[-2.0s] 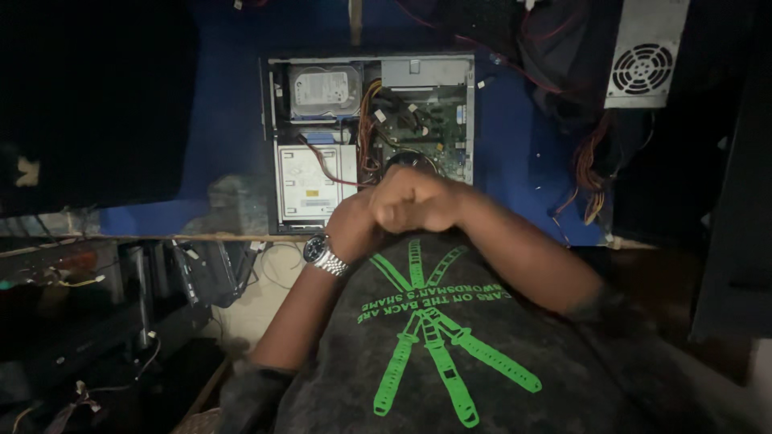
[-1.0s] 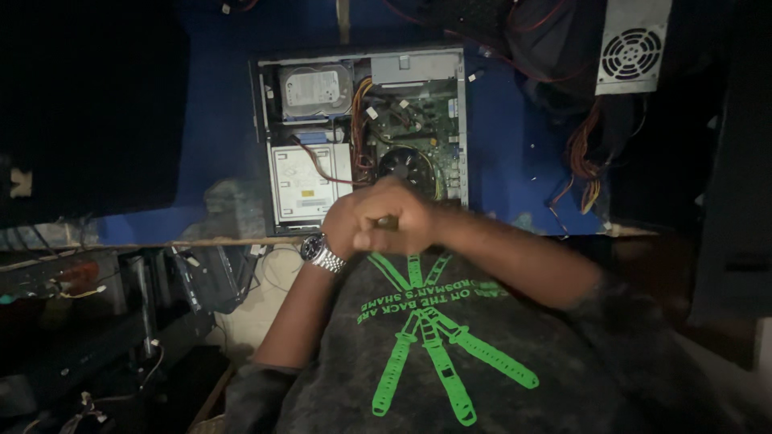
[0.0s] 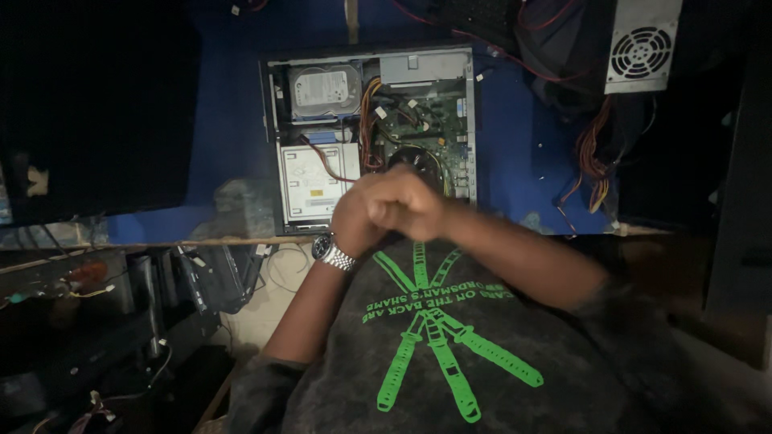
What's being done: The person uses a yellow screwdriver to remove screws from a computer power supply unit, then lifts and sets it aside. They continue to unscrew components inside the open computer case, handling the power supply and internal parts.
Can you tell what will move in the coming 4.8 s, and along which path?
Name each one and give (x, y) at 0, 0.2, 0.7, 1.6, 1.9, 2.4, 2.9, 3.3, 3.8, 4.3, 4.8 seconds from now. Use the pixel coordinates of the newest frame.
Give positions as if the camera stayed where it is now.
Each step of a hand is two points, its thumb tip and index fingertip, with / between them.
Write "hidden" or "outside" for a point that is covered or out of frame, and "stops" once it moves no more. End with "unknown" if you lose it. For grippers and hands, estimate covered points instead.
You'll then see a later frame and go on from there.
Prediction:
yellow-handled screwdriver: hidden hidden hidden hidden (392, 197) (454, 199) (453, 189) (452, 190) (449, 198) (470, 207) (489, 215)
left hand: (394, 213)/(390, 192) (390, 202)/(392, 189) (395, 206)/(392, 202) (392, 211)/(394, 200) (388, 197)/(390, 177) (417, 208)/(423, 192) (413, 202)/(429, 185) (416, 202)/(428, 183) (432, 204)/(434, 184) (433, 210)/(435, 197) (453, 213)/(455, 194)
right hand: (372, 203)/(389, 215) (387, 182)/(382, 196) (379, 187)/(383, 197) (378, 202)/(392, 213) (371, 217)/(380, 206) (431, 211)/(444, 220) (429, 192)/(437, 208) (428, 195)/(439, 208) (431, 211)/(434, 197) (445, 203)/(464, 212) (459, 215)/(467, 212)

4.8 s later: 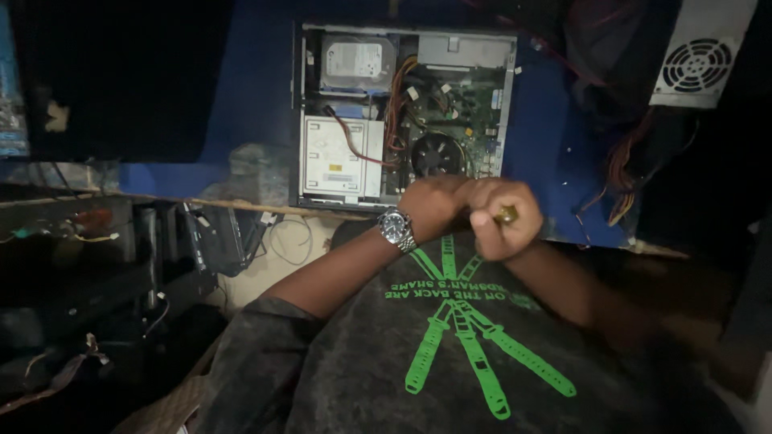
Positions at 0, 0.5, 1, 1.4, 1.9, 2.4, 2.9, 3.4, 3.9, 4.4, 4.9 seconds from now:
yellow-handled screwdriver: (507, 215) (498, 200) (506, 196) (513, 193) (522, 189) (518, 209) (509, 200) (514, 201) (519, 202) (509, 193) (502, 186)
left hand: (466, 207)/(471, 189) (470, 196)/(472, 179) (468, 195)/(478, 182) (467, 194)/(477, 178) (475, 195)/(478, 182) (477, 194)/(489, 164) (477, 200)/(482, 184) (473, 197)/(477, 183) (476, 194)/(475, 184) (474, 194)/(482, 176) (467, 198)/(477, 186)
right hand: (476, 211)/(484, 208) (465, 209)/(492, 195) (507, 179)/(496, 191) (515, 195)/(521, 206) (487, 208)/(509, 183) (542, 202)/(516, 203) (520, 186)/(491, 199) (522, 189)/(522, 206) (493, 196)/(504, 200) (489, 207)/(501, 192) (505, 190)/(523, 214)

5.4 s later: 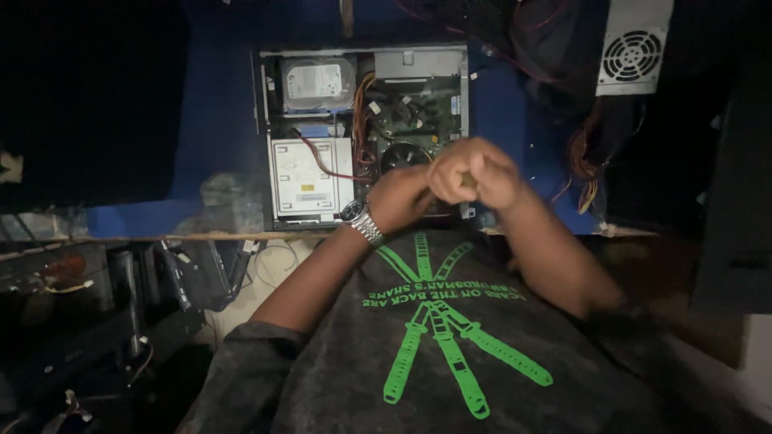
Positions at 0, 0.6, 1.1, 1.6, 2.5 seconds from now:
yellow-handled screwdriver: (467, 180) (465, 179) (436, 207) (481, 197) (483, 178)
left hand: (436, 194)/(441, 182) (432, 192)/(434, 183) (427, 211)/(425, 204) (434, 208)/(443, 188) (440, 200)/(448, 186)
right hand: (470, 163)/(474, 187) (458, 150)/(467, 187) (409, 210)/(418, 217) (457, 196)/(461, 192) (458, 187)/(466, 191)

